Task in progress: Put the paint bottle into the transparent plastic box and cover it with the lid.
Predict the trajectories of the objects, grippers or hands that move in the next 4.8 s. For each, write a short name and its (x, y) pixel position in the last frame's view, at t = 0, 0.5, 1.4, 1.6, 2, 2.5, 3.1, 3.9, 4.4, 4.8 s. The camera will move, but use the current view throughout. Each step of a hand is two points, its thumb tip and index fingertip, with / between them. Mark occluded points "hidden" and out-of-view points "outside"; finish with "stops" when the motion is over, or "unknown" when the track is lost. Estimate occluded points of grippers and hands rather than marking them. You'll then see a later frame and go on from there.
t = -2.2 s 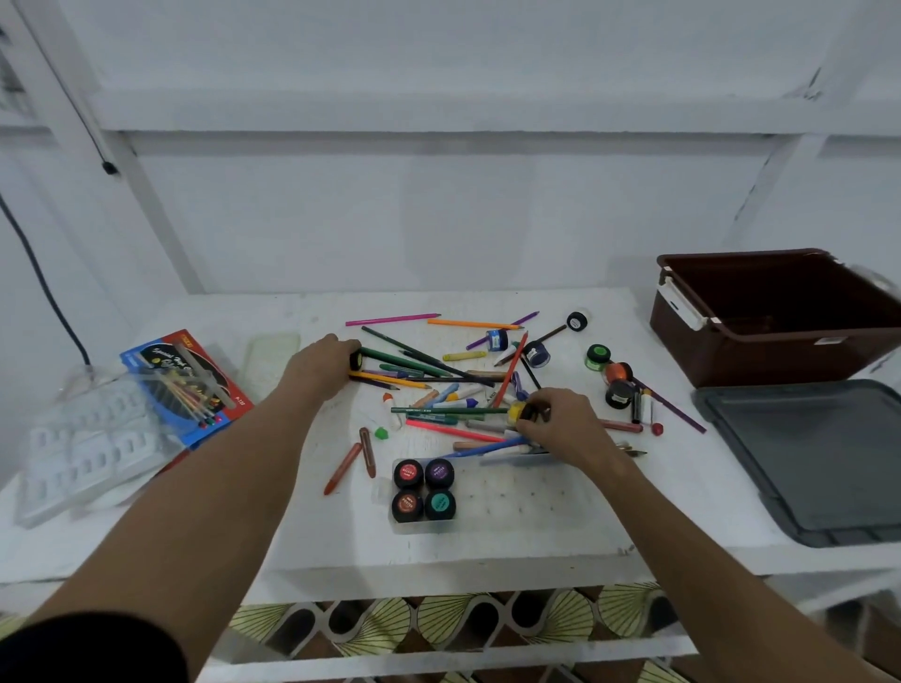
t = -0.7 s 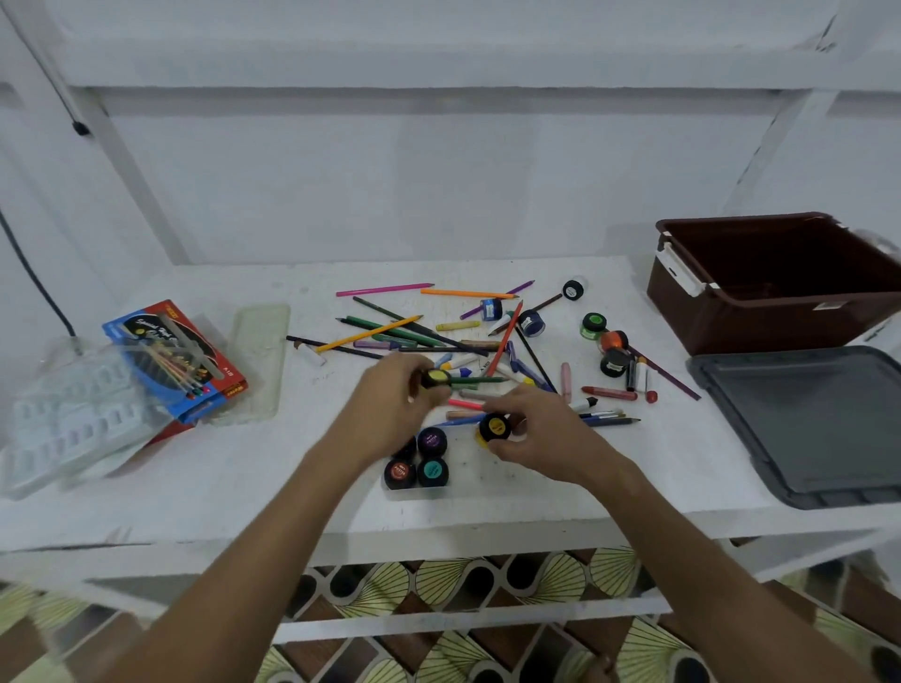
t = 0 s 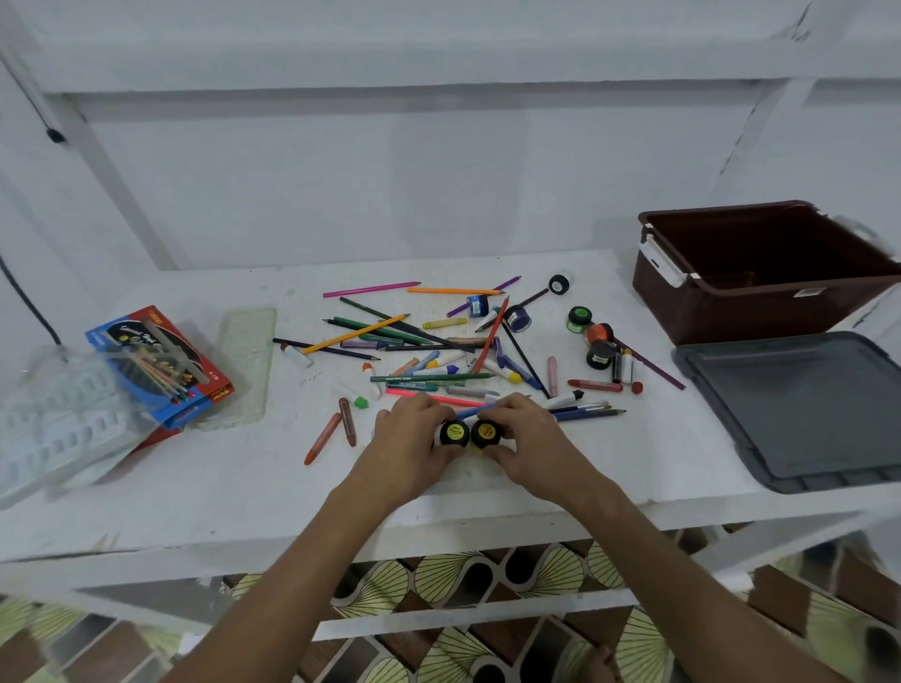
light blue paint bottle: (479, 304) (479, 304) (479, 304) (479, 304) (480, 307) (448, 381) (453, 458) stops
dark blue paint bottle: (517, 318) (517, 318) (517, 318) (517, 318) (518, 309) (497, 393) (485, 459) (483, 462) stops
left hand: (462, 440)/(462, 418) (464, 440)/(460, 425) (464, 326)/(464, 304) (473, 305)/(471, 279) (480, 313)/(478, 293) (465, 398)/(460, 368) (475, 474)/(458, 435) (455, 469)/(456, 455) (445, 465)/(454, 453) (528, 359)/(533, 340)
right hand: (482, 447)/(470, 416) (478, 446)/(471, 421) (517, 347)/(525, 332) (520, 316)/(530, 306) (510, 316)/(515, 314) (492, 410)/(487, 375) (476, 474)/(473, 433) (486, 459)/(480, 444) (489, 462)/(482, 446) (585, 374)/(591, 361)

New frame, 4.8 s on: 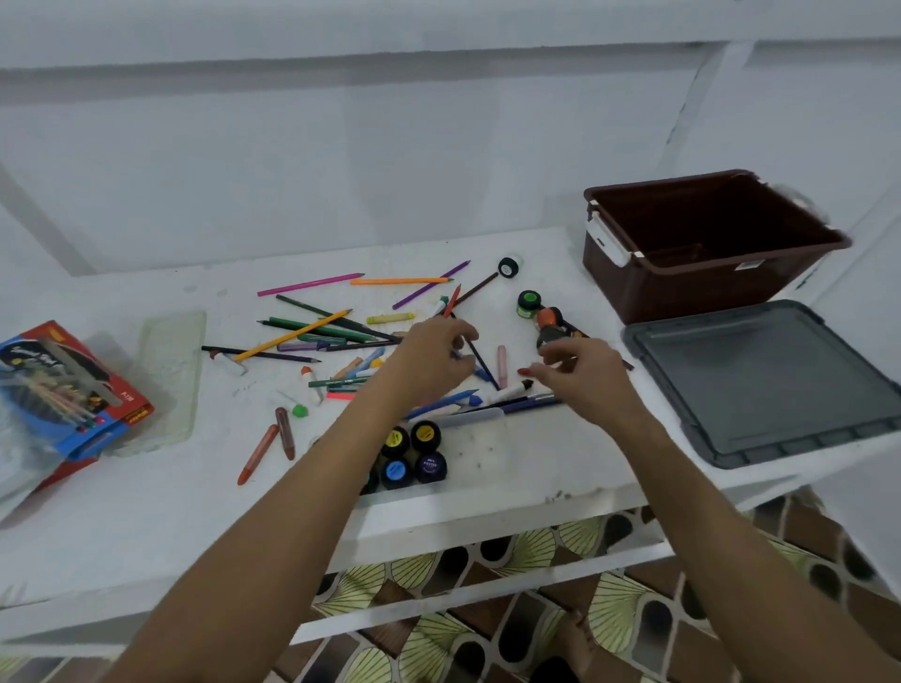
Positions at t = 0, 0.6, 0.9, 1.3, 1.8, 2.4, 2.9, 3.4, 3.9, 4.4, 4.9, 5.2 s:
green paint bottle: (528, 303) (530, 300) (506, 309) (454, 392) (457, 427) stops
black paint bottle: (550, 337) (556, 334) (548, 341) (511, 396) (491, 425) stops
left hand: (472, 353)/(478, 332) (529, 303)/(528, 292) (513, 320)/(511, 297) (469, 406)/(465, 380) (463, 438)/(465, 409) (474, 437)/(471, 403) (466, 446)/(476, 409) (464, 436)/(465, 420) (469, 435)/(465, 417) (473, 372)/(469, 364) (521, 258)/(508, 236) (520, 270)/(504, 265)
right hand: (531, 365)/(539, 350) (550, 340)/(560, 338) (542, 354)/(556, 330) (503, 416)/(502, 382) (481, 449)/(484, 414) (490, 437)/(484, 409) (492, 435)/(482, 405) (485, 430)/(476, 404) (484, 437)/(471, 410) (511, 387)/(506, 366) (536, 327)/(545, 293) (534, 315)/(546, 313)

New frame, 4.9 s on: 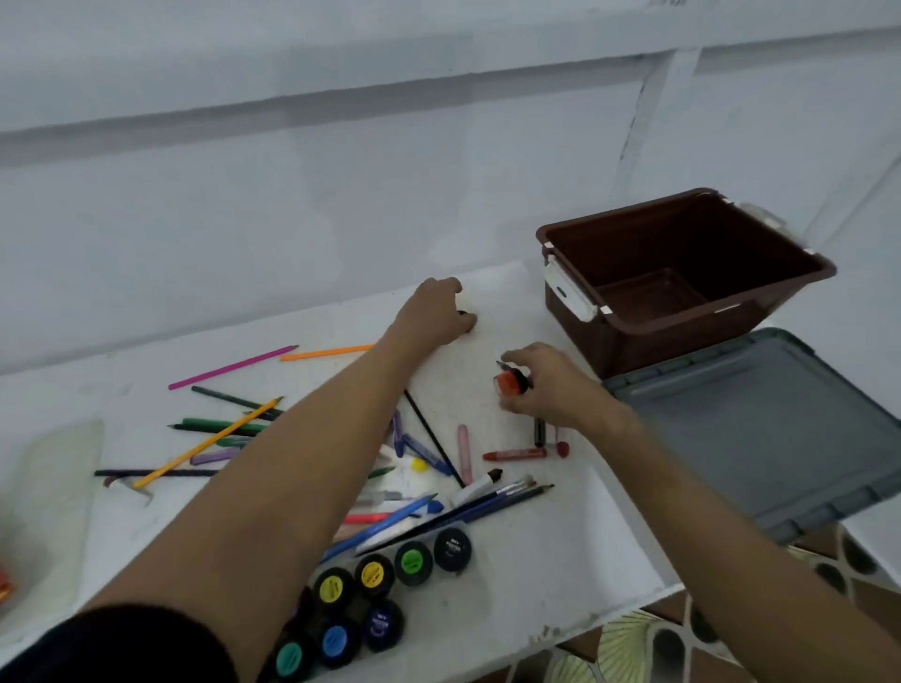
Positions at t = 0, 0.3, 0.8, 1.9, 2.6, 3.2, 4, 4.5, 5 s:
white paint bottle: (462, 314) (471, 314) (414, 392) (422, 602) stops
orange paint bottle: (511, 382) (514, 375) (478, 410) (468, 585) (464, 593) hidden hidden hidden (462, 593)
transparent paint box lid: (54, 521) (54, 521) (54, 521) (54, 521) (54, 521) (54, 521) (55, 632) outside (274, 534)
left hand: (474, 315)/(457, 287) (475, 324)/(456, 322) (436, 398)/(409, 378) (452, 622)/(434, 558) (444, 613)/(431, 585) (59, 651)/(31, 625) outside outside (150, 658)/(68, 619)
right hand: (498, 400)/(505, 354) (495, 384)/(509, 376) (456, 434)/(471, 395) (455, 629)/(432, 556) (455, 607)/(435, 563) (158, 573)/(150, 545) (31, 553)/(48, 495) (40, 645)/(94, 537) (345, 498)/(358, 469)

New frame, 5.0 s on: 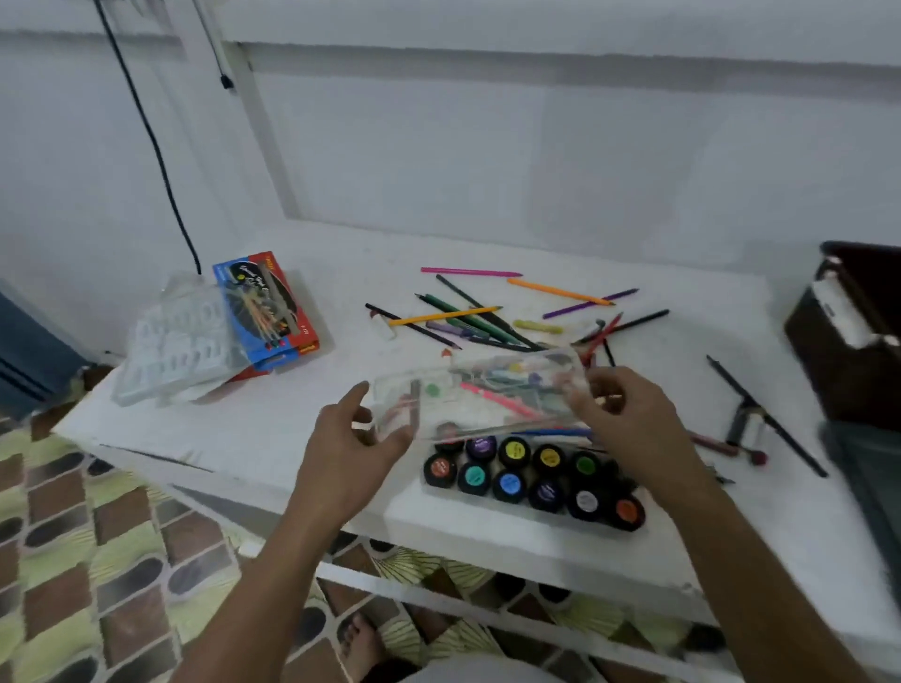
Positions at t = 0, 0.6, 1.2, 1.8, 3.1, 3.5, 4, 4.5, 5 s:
lemon yellow paint bottle: (515, 452) (515, 452) (515, 452) (515, 452) (517, 444) (610, 339) outside outside outside
golden yellow paint bottle: (549, 459) (549, 459) (549, 459) (549, 459) (551, 451) (648, 351) outside outside outside
light blue paint bottle: (510, 484) (510, 484) (510, 484) (510, 484) (513, 476) (602, 368) outside outside outside
dark blue paint bottle: (548, 493) (548, 493) (548, 493) (548, 493) (554, 489) (647, 389) outside outside outside
green paint bottle: (584, 465) (584, 465) (584, 465) (584, 465) (586, 461) (692, 369) outside outside outside
black paint bottle: (626, 474) (626, 474) (626, 474) (626, 474) (622, 466) (733, 380) outside outside outside
white paint bottle: (586, 503) (586, 503) (586, 503) (586, 503) (587, 494) (685, 398) outside outside outside
orange paint bottle: (625, 511) (625, 511) (625, 511) (625, 511) (624, 501) (733, 416) hidden hidden hidden
transparent paint box lid: (479, 397) (543, 466) (540, 469) (538, 471) (529, 455) (622, 354) outside outside outside
transparent plastic paint box: (532, 486) (532, 486) (532, 486) (532, 486) (528, 467) (619, 367) outside outside outside
left hand: (409, 418)/(366, 372) (469, 456)/(461, 435) (470, 454)/(463, 439) (453, 447)/(430, 423) (473, 472)/(471, 456) (558, 376)/(555, 340) outside outside/(844, 291) (881, 338)/(849, 327)
right hand: (568, 385)/(576, 374) (633, 507)/(655, 489) (638, 501)/(653, 489) (633, 506)/(649, 488) (615, 491)/(631, 480) (705, 404)/(732, 393) outside outside outside

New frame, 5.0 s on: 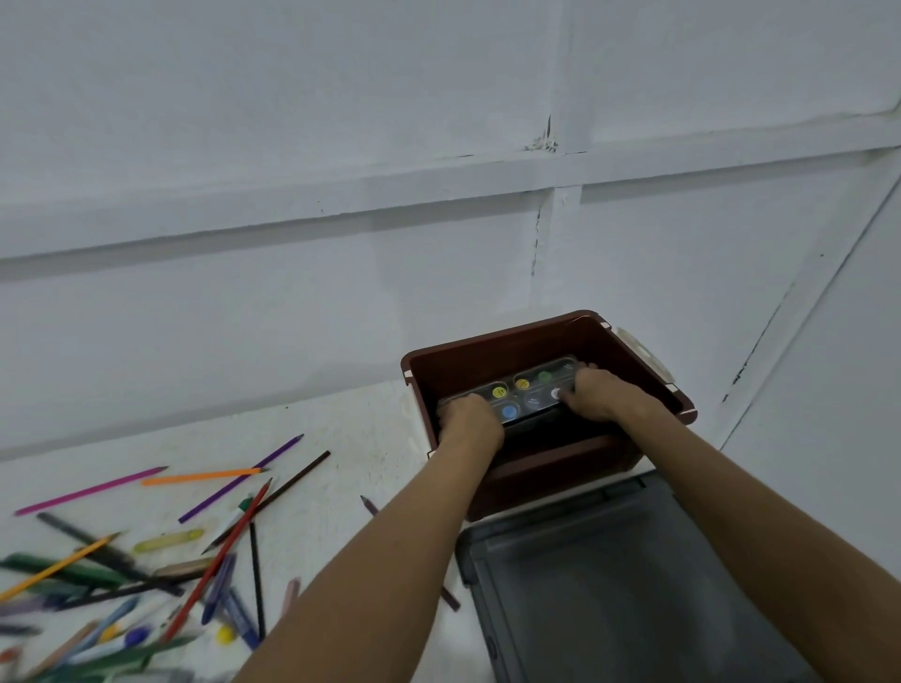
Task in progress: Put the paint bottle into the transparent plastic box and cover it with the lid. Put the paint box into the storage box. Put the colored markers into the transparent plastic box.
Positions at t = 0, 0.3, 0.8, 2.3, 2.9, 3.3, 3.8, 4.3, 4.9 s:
transparent plastic paint box: (522, 403) (525, 406) (532, 409) hidden hidden hidden (259, 535) stops
left hand: (480, 424)/(465, 416) (480, 426)/(465, 417) (486, 419)/(481, 411) outside outside outside outside outside outside
right hand: (558, 387)/(580, 369) (553, 392)/(574, 379) (552, 399)/(568, 384) outside outside outside outside outside outside

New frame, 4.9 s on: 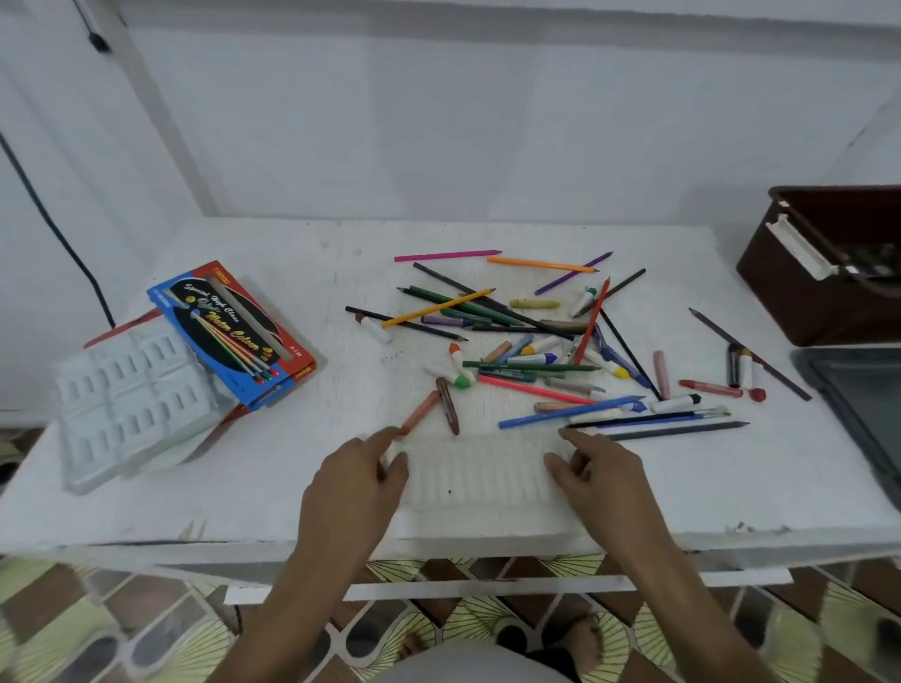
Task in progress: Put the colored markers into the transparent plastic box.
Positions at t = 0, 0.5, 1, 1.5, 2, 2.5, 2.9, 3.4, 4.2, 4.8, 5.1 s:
transparent ridged marker tray: (481, 472) (459, 471) stops
white marker with brown cap: (373, 328) (373, 328) (381, 343) (389, 357) (396, 447) stops
white marker with green cap: (448, 375) (448, 375) (453, 373) (466, 349) (418, 443) (418, 452) stops
left hand: (404, 443)/(397, 410) (380, 347)/(364, 327) (382, 327)/(364, 317) (398, 366)/(376, 338) (402, 449)/(387, 425) (410, 446)/(394, 426) (396, 447)/(395, 433) (398, 448)/(401, 421) (393, 429)/(393, 412) (471, 341)/(450, 345) (471, 339)/(459, 343)
right hand: (550, 450)/(559, 418) (489, 388)/(493, 365) (460, 373)/(448, 349) (455, 351)/(446, 338) (403, 426)/(402, 420) (415, 441)/(413, 419) (409, 454)/(405, 423) (407, 457)/(402, 415) (434, 440)/(427, 416) (554, 343)/(539, 331) (554, 347)/(537, 337)

